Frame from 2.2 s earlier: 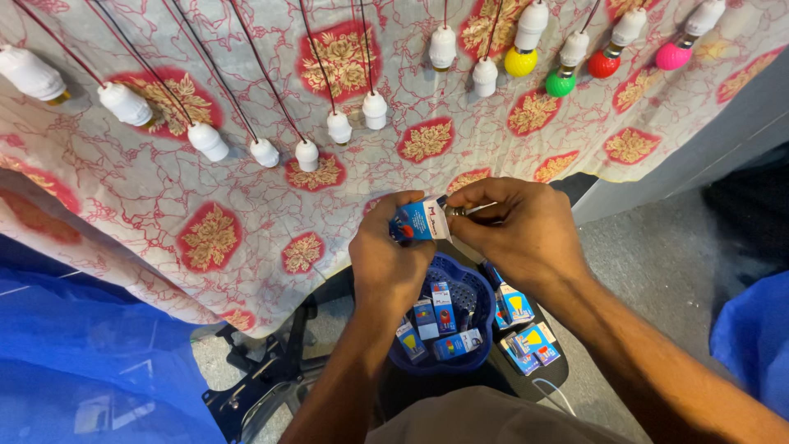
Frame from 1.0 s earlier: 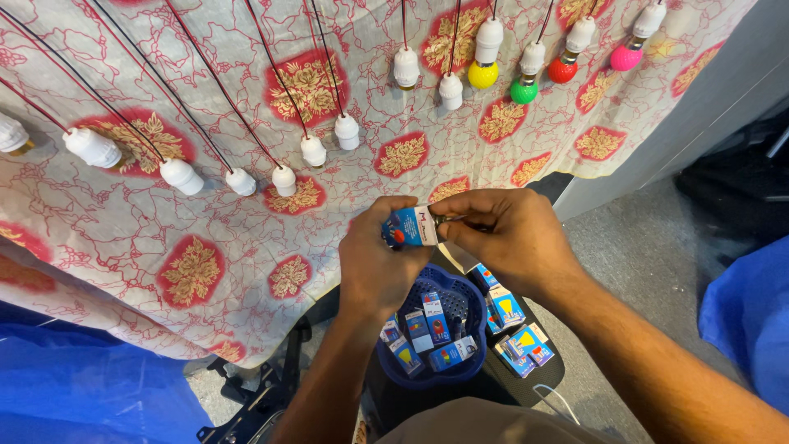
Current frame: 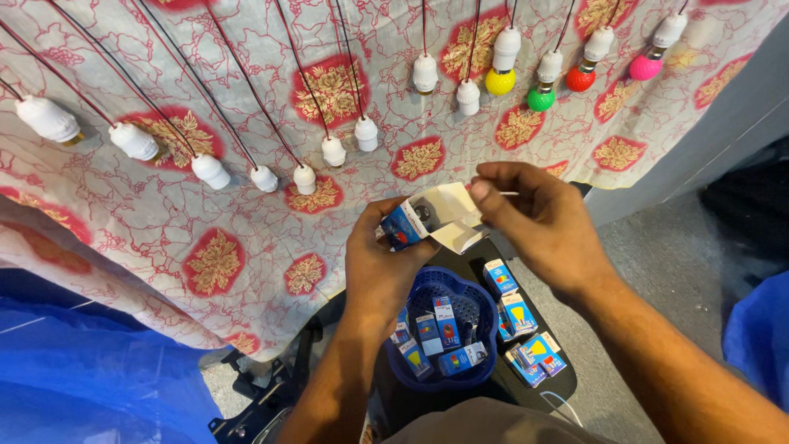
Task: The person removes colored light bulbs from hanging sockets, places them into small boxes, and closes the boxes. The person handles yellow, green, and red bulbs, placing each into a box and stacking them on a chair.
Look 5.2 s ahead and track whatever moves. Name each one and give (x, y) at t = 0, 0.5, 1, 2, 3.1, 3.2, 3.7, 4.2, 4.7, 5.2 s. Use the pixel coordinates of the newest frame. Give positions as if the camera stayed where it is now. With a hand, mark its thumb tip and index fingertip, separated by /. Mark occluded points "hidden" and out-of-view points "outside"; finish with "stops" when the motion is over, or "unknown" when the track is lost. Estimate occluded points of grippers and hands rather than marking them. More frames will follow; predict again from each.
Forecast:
blue and white bulb box: (419, 220) (445, 219) (437, 220) (434, 213) (435, 229) (438, 230) (443, 228) (419, 204) (422, 184) (431, 209)
left hand: (438, 242)/(414, 202) (423, 221)/(425, 208) (439, 217)/(426, 208) (443, 211)/(431, 199) (430, 228)/(424, 214) (432, 229)/(427, 217) (437, 222)/(434, 212) (455, 225)/(397, 170) (422, 204)/(401, 164) (421, 219)/(409, 207)
right hand: (477, 192)/(477, 173) (457, 220)/(469, 182) (457, 226)/(461, 196) (456, 227)/(458, 184) (457, 222)/(437, 205) (463, 220)/(436, 209) (459, 203)/(437, 203) (450, 197)/(436, 195) (455, 180)/(437, 157) (455, 190)/(445, 175)

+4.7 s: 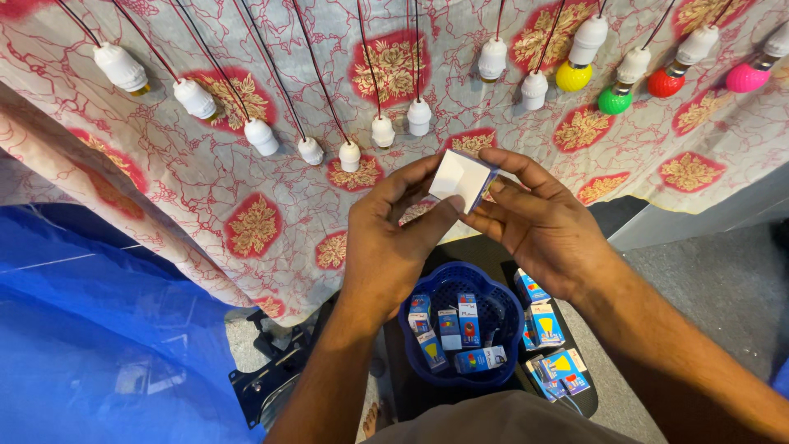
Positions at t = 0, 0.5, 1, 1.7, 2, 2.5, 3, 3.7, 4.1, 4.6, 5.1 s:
blue and white bulb box: (461, 183) (463, 211) (477, 279) (541, 311) (539, 308) (538, 309) (538, 301) (541, 336) stops
yellow light bulb: (573, 75) (573, 75) (573, 75) (573, 75) (573, 75) (573, 75) (573, 75) (573, 75) (573, 75) (612, 104) (676, 87)
white hanging bulb socket: (588, 39) (588, 39) (588, 39) (588, 39) (588, 39) (588, 39) (588, 39) (588, 39) (588, 39) (609, 65) (614, 67)
left hand: (458, 205)/(442, 159) (454, 219)/(443, 204) (474, 282)/(483, 284) (546, 333)/(545, 337) (539, 333)/(535, 338) (533, 332)/(529, 337) (490, 331)/(490, 337) (474, 261)/(472, 262) (604, 98)/(599, 54) (661, 59)/(638, 26) (652, 63)/(657, 22)
right hand: (498, 184)/(482, 156) (495, 194)/(487, 176) (508, 288)/(510, 260) (560, 314)/(565, 308) (556, 311)/(560, 304) (561, 317)/(567, 313) (538, 307)/(543, 302) (519, 243)/(516, 242) (610, 161)/(598, 162) (709, 140)/(681, 147) outside/(723, 58)

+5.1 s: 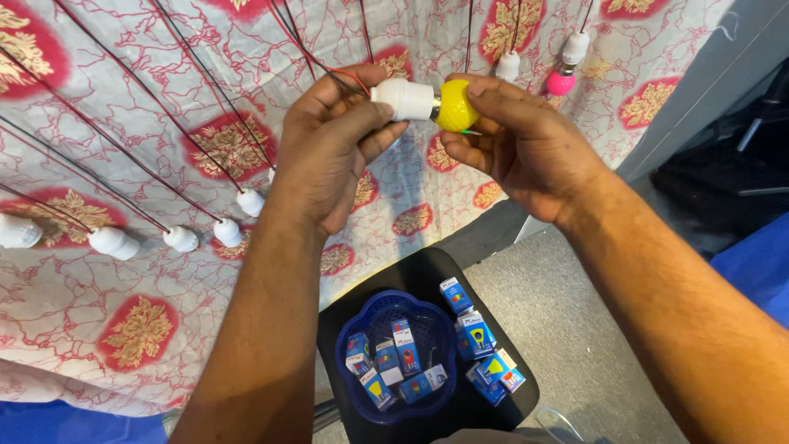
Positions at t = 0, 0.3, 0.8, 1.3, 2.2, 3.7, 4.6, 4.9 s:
yellow light bulb: (455, 105) (434, 61) (410, 84) (376, 90) (418, 95) (426, 104) (446, 134) (424, 163)
white hanging bulb socket: (403, 100) (336, 56) (318, 79) (281, 99) (278, 103) (312, 111) (376, 57) (376, 57)
left hand: (387, 107)/(383, 73) (336, 81)/(325, 24) (318, 101)/(320, 58) (295, 107)/(300, 75) (284, 121)/(292, 82) (339, 113)/(342, 112) (381, 118)/(384, 115) (384, 152)/(390, 149)
right hand: (480, 88)/(448, 87) (446, 33)/(419, 45) (417, 81)/(399, 47) (373, 80)/(348, 68) (429, 121)/(415, 60) (444, 79)/(411, 65) (455, 135)/(437, 103) (433, 171)/(412, 135)

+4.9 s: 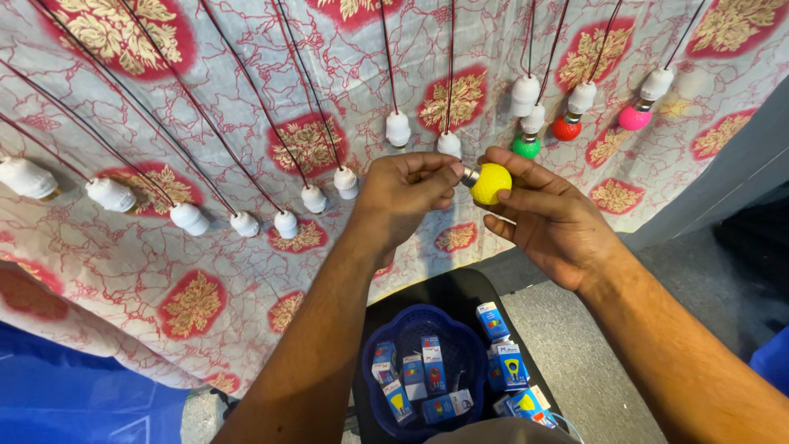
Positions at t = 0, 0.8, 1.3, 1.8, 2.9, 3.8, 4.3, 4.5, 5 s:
blue and white bulb box: (433, 365) (433, 365) (433, 365) (433, 365) (443, 304) (435, 266) (399, 299) (388, 303) (366, 307)
yellow light bulb: (489, 184) (464, 236) (477, 248) (503, 292) (497, 318) (489, 304) (472, 323) (488, 318) (484, 324)
left hand: (461, 169)/(464, 167) (438, 218)/(435, 239) (384, 279)/(386, 294) (409, 347)/(407, 352) (442, 325)/(439, 324) (468, 317)/(447, 305) (434, 310)/(409, 289) (433, 312)/(403, 266) (433, 300)/(405, 251)
right hand: (507, 194)/(489, 156) (482, 233)/(462, 210) (489, 251)/(478, 231) (513, 286)/(498, 284) (501, 316)/(493, 300) (471, 287)/(481, 290) (459, 304)/(455, 296) (469, 294)/(453, 288) (464, 293)/(457, 290)

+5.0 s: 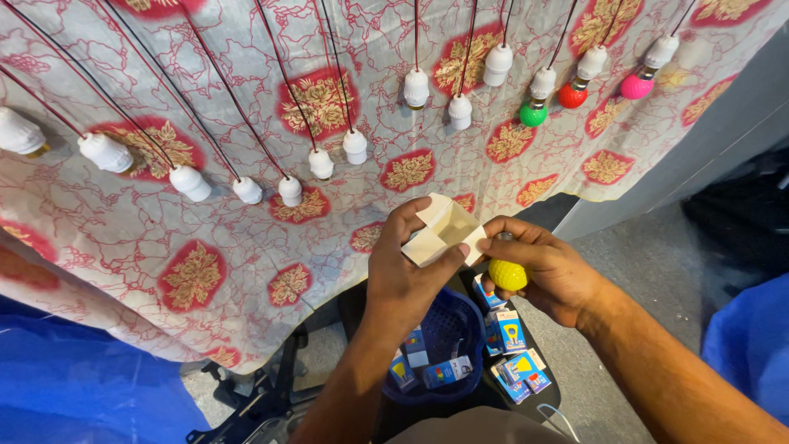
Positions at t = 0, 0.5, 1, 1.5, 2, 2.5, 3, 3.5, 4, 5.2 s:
blue and white bulb box: (445, 232) (454, 225) (490, 239) (494, 245) (473, 234) (440, 241) (430, 253) (434, 255) (432, 247) (456, 254)
yellow light bulb: (507, 271) (540, 253) (520, 227) (512, 230) (493, 223) (462, 230) (450, 242) (445, 243) (440, 244) hidden
left hand: (461, 249)/(429, 204) (473, 242)/(440, 194) (506, 263)/(487, 203) (507, 263)/(506, 201) (504, 254)/(483, 190) (472, 260)/(445, 197) (463, 274)/(439, 213) (465, 278)/(445, 215) (453, 268)/(423, 206) (449, 251)/(446, 218)
right hand: (489, 243)/(480, 242) (549, 218)/(529, 221) (536, 236)/(537, 197) (514, 251)/(519, 214) (501, 233)/(501, 204) (485, 239)/(473, 209) (470, 257)/(463, 229) (463, 258)/(457, 236) (495, 235)/(473, 192) (481, 227)/(471, 224)

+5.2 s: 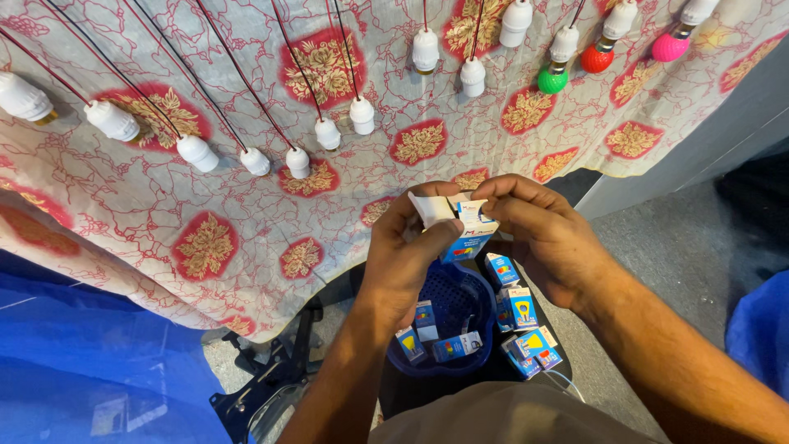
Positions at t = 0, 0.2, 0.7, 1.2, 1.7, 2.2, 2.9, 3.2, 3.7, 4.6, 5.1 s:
blue and white bulb box: (462, 231) (456, 225) (446, 225) (461, 219) (485, 218) (499, 222) (518, 246) (512, 242) (512, 226) (518, 232) (515, 235)
left hand: (455, 227)/(453, 194) (455, 220)/(452, 201) (441, 219)/(444, 203) (463, 207)/(442, 180) (463, 208)/(453, 192) (477, 216)/(471, 199) (506, 250)/(493, 249) (497, 230)/(499, 215) (502, 231)/(480, 195) (508, 235)/(496, 209) (499, 234)/(484, 208)
right hand: (489, 203)/(479, 200) (482, 214)/(478, 191) (466, 214)/(456, 211) (480, 212)/(474, 211) (484, 212)/(485, 203) (489, 225)/(492, 212) (504, 258)/(502, 236) (511, 240)/(509, 232) (512, 226)/(511, 223) (521, 230)/(514, 223) (505, 260)/(505, 222)

